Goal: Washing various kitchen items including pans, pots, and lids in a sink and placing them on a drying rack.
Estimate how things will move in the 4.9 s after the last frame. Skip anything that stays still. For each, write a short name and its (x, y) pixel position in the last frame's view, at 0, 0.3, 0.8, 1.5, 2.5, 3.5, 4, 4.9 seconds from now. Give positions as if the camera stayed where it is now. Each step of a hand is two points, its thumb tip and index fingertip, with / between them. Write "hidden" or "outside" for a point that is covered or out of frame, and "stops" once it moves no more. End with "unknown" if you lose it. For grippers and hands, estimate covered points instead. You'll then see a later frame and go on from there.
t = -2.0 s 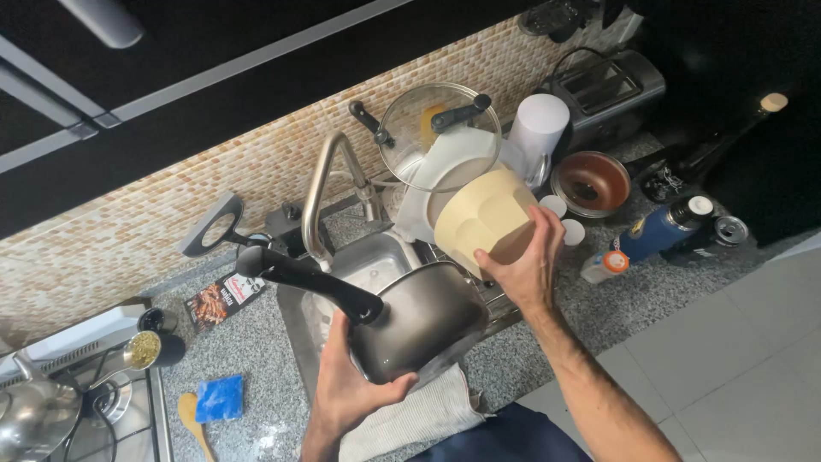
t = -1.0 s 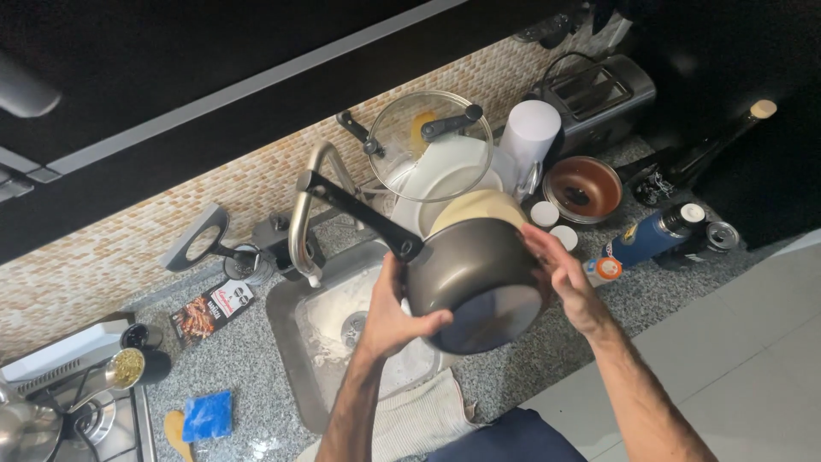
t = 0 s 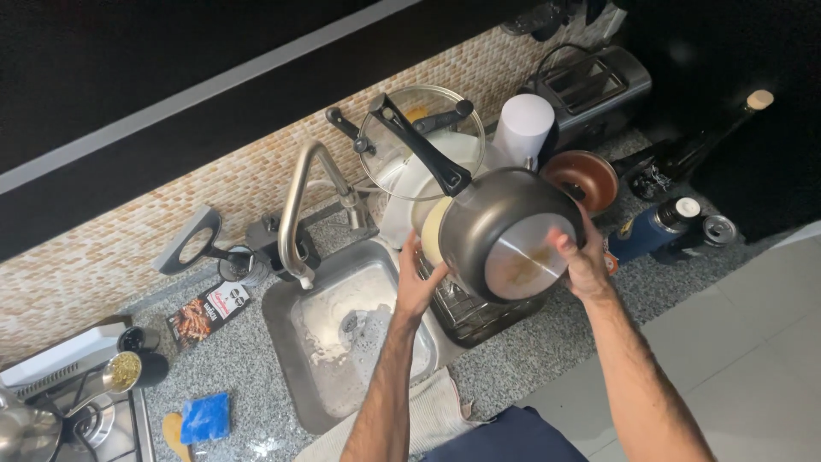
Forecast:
dark metal saucepan with black handle: (511, 235) (526, 247) (504, 243) (476, 243) (474, 242) (470, 262) stops
pale yellow plastic bowl: (436, 231) (450, 237) (455, 211) (451, 202) (454, 228) stops
glass lid with black crank handle: (422, 141) (422, 141) (422, 141) (422, 141) (422, 141) (422, 141) (435, 151) (402, 160)
left hand: (446, 263)/(415, 232) (426, 235)/(437, 237) (423, 238)/(437, 237) (415, 238)/(418, 235) (451, 276)/(420, 258) (422, 277)/(420, 268) (377, 366)/(373, 355) (441, 300)/(412, 274)
right hand: (562, 243)/(554, 198) (585, 250)/(569, 216) (556, 241)/(547, 207) (517, 244)/(522, 214) (521, 246)/(517, 217) (478, 208)/(496, 173) (449, 130)/(448, 113) (425, 149)/(424, 123)

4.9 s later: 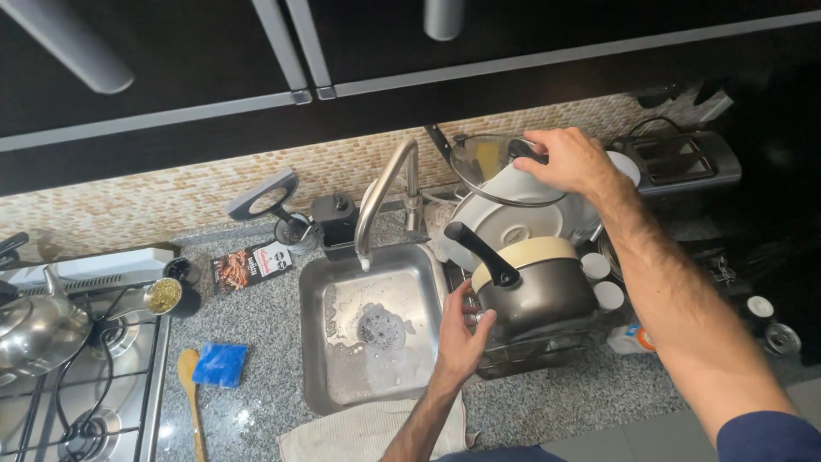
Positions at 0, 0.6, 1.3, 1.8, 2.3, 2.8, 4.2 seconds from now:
glass lid with black crank handle: (509, 171) (491, 169) (490, 193) (493, 206) (498, 203) (475, 213) (538, 177)
left hand: (491, 314)/(468, 280) (452, 331)/(448, 319) (426, 148)/(430, 149) (446, 150)/(430, 141) (445, 178)/(440, 167) (434, 205)/(414, 198) (484, 175)/(481, 177)
right hand: (522, 166)/(527, 142) (498, 176)/(501, 155) (523, 188)/(512, 168) (534, 187)/(528, 170) (522, 199)/(522, 180) (511, 213)/(510, 185) (574, 163)/(569, 155)

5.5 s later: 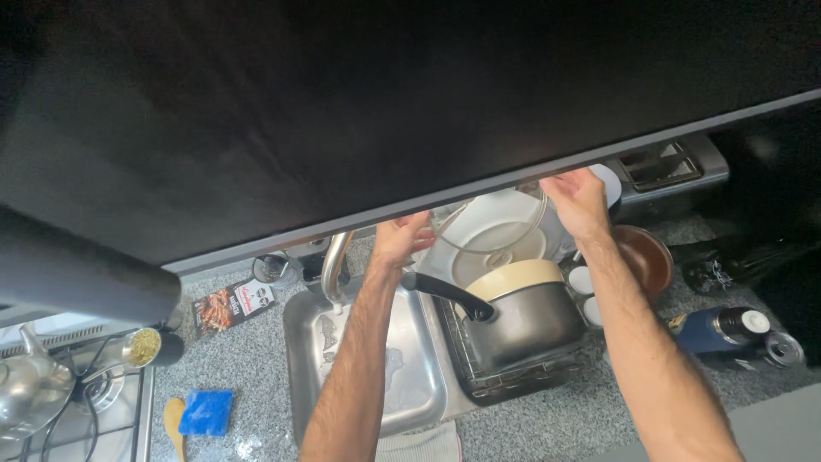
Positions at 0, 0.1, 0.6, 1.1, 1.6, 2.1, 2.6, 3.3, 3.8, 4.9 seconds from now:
dark metal saucepan with black handle: (525, 323) (525, 323) (509, 331) (509, 325) (507, 324) (513, 318) (506, 312) (506, 314) (503, 309) (508, 314)
pale yellow plastic bowl: (513, 277) (513, 277) (513, 277) (497, 280) (489, 274) (494, 270) (493, 262) (487, 268) (482, 266) (454, 286)
glass lid with black crank handle: (489, 216) (464, 210) stops
left hand: (426, 212)/(422, 211) (414, 226)/(413, 224) (443, 325)/(434, 298) (450, 310)/(450, 296) (445, 299)/(451, 299) (445, 291)/(459, 301) (441, 293)/(454, 304) (447, 312)/(436, 303) (451, 309)/(449, 315) (454, 342)/(476, 346)
right hand: (544, 181)/(549, 166) (555, 199)/(568, 176) (514, 369)/(555, 297) (515, 361)/(549, 289) (514, 363)/(533, 282) (526, 347)/(539, 274) (533, 318)/(546, 277) (537, 315)/(560, 296) (537, 293)/(556, 290) (500, 290)/(548, 277)

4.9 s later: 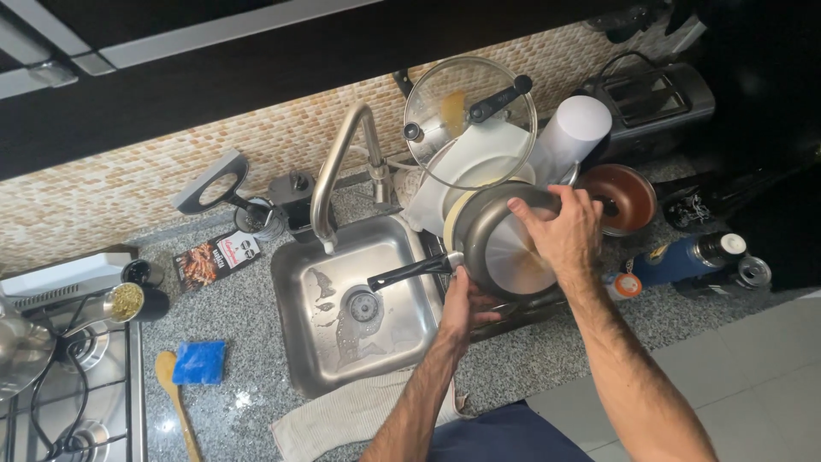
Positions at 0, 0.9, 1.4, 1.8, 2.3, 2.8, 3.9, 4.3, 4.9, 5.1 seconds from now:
dark metal saucepan with black handle: (511, 241) (511, 238) (513, 237) (509, 242) (505, 241) (508, 244) (506, 236) (504, 250) (426, 337) (410, 359)
pale yellow plastic bowl: (459, 212) (479, 196) (475, 193) (476, 196) (473, 195) (475, 203) (474, 189) (479, 199) (415, 294) (384, 321)
glass lid with black crank handle: (470, 123) (470, 123) (470, 123) (470, 123) (470, 123) (470, 123) (470, 123) (470, 123) (490, 129) (497, 131)
left hand: (458, 269)/(478, 275) (434, 248)/(431, 246) (447, 229)/(465, 234) (444, 231)/(462, 235) (438, 235)/(447, 243) (444, 244)/(451, 252) (440, 227)/(456, 230) (433, 234)/(444, 243) (382, 304)/(386, 317) (385, 338)/(379, 355)
right hand: (509, 207)/(554, 196) (562, 230)/(565, 211) (560, 204)/(560, 216) (555, 204)/(557, 232) (556, 224)/(554, 224) (553, 238)/(553, 233) (550, 240)/(559, 232) (552, 262)/(539, 247) (496, 118)/(517, 100) (517, 99)/(543, 93)

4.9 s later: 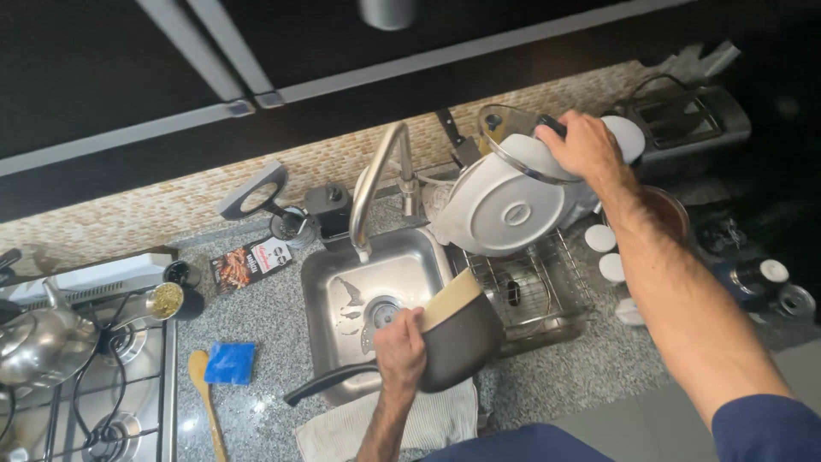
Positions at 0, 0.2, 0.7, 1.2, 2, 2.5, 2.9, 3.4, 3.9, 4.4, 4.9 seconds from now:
dark metal saucepan with black handle: (455, 344) (441, 363) (307, 404) (256, 391) (253, 410) (257, 418) (253, 415) (254, 397) stops
pale yellow plastic bowl: (448, 300) (418, 323) (278, 377) (246, 377) (245, 397) (250, 410) (245, 408) (245, 397) stops
glass lid with black crank handle: (532, 145) (539, 147) (551, 121) (421, 233) (252, 378) (240, 412) (236, 411) (239, 400) stops
red plate: hidden hidden hidden hidden hidden hidden hidden hidden hidden (498, 278) (510, 254)
left hand: (415, 307)/(417, 320) (417, 340)/(409, 357) (288, 403)/(280, 429) (284, 424)/(256, 449) (258, 456)/(236, 447) (205, 446)/(192, 434) (180, 447)/(183, 435) (187, 452)/(184, 444) (222, 436)/(208, 433) (452, 252)/(433, 222) (440, 235)/(433, 226)
right hand: (539, 135)/(560, 119) (562, 118)/(588, 114) (672, 123)/(689, 114) unknown

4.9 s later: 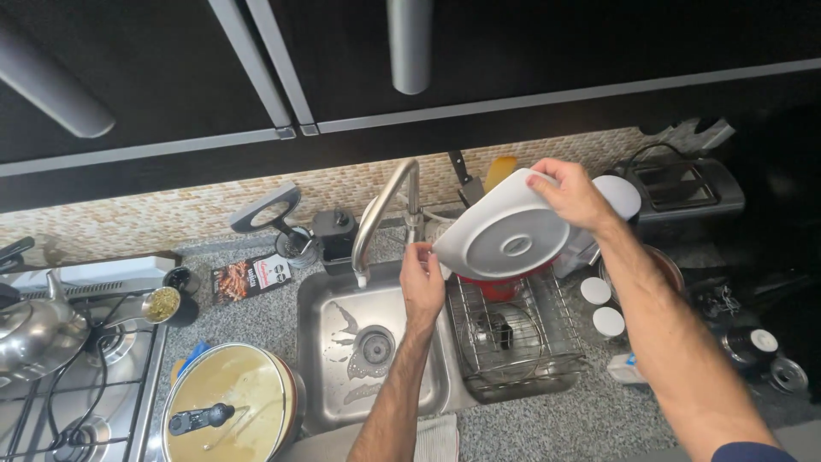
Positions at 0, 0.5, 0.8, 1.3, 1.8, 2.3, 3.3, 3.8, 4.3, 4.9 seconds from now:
large white squarish plate: (507, 230) (525, 180) (541, 169) (540, 182) (507, 214) (503, 225) (516, 217) (479, 275) (420, 398) (424, 403)
red plate: (500, 276) (512, 246) (509, 224) (476, 160) (492, 146) (489, 145) (500, 179) (447, 298) (401, 400) (400, 406)
left hand: (435, 256)/(429, 247) (472, 238)/(465, 221) (462, 187)/(460, 187) (435, 160)/(437, 158) (422, 119)/(428, 120) (422, 123)/(430, 126) (467, 180)/(464, 172) (473, 311)/(436, 317) (411, 447)/(379, 442) (410, 447)/(381, 442)
right hand: (528, 180)/(527, 182) (586, 103)/(581, 103) (628, 85)/(616, 96) (596, 104)/(592, 95) (533, 159)/(534, 166) (527, 176)/(527, 183) (550, 159)/(547, 164) (506, 203)/(502, 199) (510, 240)/(507, 220) (506, 230)/(508, 219)

